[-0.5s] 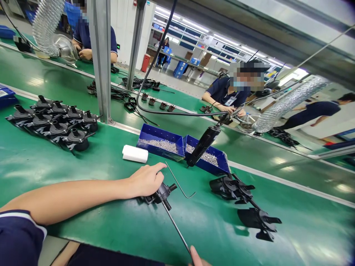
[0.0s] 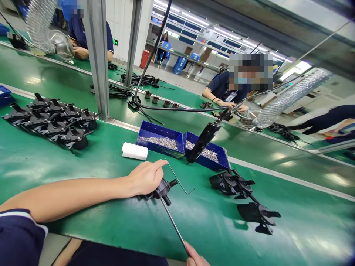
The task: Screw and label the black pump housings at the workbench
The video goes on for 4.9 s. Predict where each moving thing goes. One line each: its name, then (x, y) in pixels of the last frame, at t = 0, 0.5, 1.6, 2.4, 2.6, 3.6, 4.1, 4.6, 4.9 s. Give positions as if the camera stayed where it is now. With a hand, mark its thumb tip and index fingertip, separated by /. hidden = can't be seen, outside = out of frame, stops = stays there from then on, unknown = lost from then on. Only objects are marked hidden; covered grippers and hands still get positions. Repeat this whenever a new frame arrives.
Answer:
black pump housing: (158, 189) (159, 183) (169, 195) (172, 195) (171, 194) (176, 199) hidden hidden hidden
white label roll: (135, 151) (135, 151) (135, 151) (135, 151) (135, 151) (135, 151) (148, 165) (161, 179) (153, 184)
small white label: hidden hidden (188, 185) (174, 200) (173, 199) hidden hidden hidden hidden
left hand: (160, 170)/(166, 164) (161, 166)/(164, 158) (172, 194)/(172, 175) (166, 201)/(178, 187) (167, 202)/(178, 187) unknown

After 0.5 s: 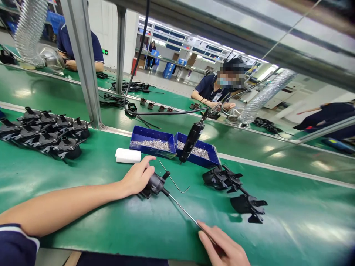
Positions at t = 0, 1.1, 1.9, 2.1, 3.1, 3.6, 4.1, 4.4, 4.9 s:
black pump housing: (153, 185) (164, 196) (166, 195) (165, 194) (170, 199) hidden hidden hidden hidden
white label roll: (128, 156) (128, 156) (128, 156) (128, 156) (128, 156) (142, 168) (155, 181) (148, 186) (150, 185)
small white label: hidden (181, 184) (168, 200) (167, 199) hidden hidden hidden hidden hidden
left hand: (154, 168)/(157, 160) (166, 194)/(165, 175) (161, 202)/(171, 187) (162, 202)/(171, 187) unknown

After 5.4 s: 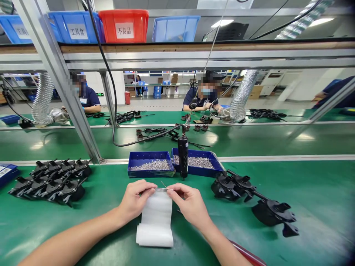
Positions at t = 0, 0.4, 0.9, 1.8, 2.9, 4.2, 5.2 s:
white label roll: (156, 220) (155, 221) (155, 225) (175, 220) (159, 146) stops
black pump housing: (224, 186) (224, 186) (224, 186) (224, 186) (215, 185) (157, 197) (161, 205)
small white label: hidden hidden hidden hidden hidden (162, 204) (158, 195)
small white label: hidden hidden hidden (170, 172) (253, 156) (169, 176) (162, 173)
small white label: hidden hidden hidden hidden (126, 156) (153, 175) (159, 185)
left hand: (155, 188)/(159, 189) (154, 186)/(157, 186) (155, 185)/(155, 186) (154, 191)/(152, 198) (139, 170)/(130, 154) (161, 205)/(154, 175) (159, 211)/(162, 187)
right hand: (167, 189)/(165, 191) (170, 193)/(166, 193) (167, 188)/(174, 170) (169, 188)/(180, 165) (217, 173)/(249, 158) (163, 195)/(172, 179) (155, 209)/(165, 173)

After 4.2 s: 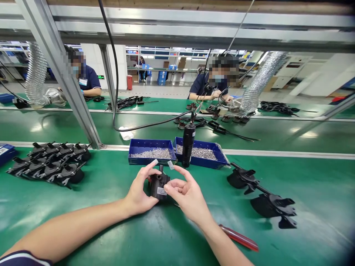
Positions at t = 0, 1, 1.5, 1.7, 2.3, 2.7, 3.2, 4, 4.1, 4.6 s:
black pump housing: (159, 186) (164, 195) (171, 186) stops
black pump housing: (242, 179) (242, 179) (245, 166) (251, 163) (164, 179) (162, 181) (164, 180) (179, 190) (177, 192) (184, 197)
small white label: (162, 191) (158, 183) (156, 179) stops
small white label: (171, 165) (163, 161) (276, 144) (282, 137) (181, 173) (167, 188) (165, 186) (173, 198) (173, 197) (175, 195)
small white label: (154, 163) (160, 173) (158, 169) (157, 168) (155, 162) (157, 167) (155, 167) hidden hidden hidden
left hand: (160, 192)/(155, 162) (158, 198)/(163, 175) unknown
right hand: (164, 183)/(172, 168) (154, 196)/(166, 162) (246, 158)/(269, 147) (245, 154)/(267, 142) (182, 173)/(182, 174) (169, 180)/(171, 190) (166, 181)/(168, 189) (170, 185)/(175, 187) (172, 183)/(175, 179) (178, 177)/(175, 182)

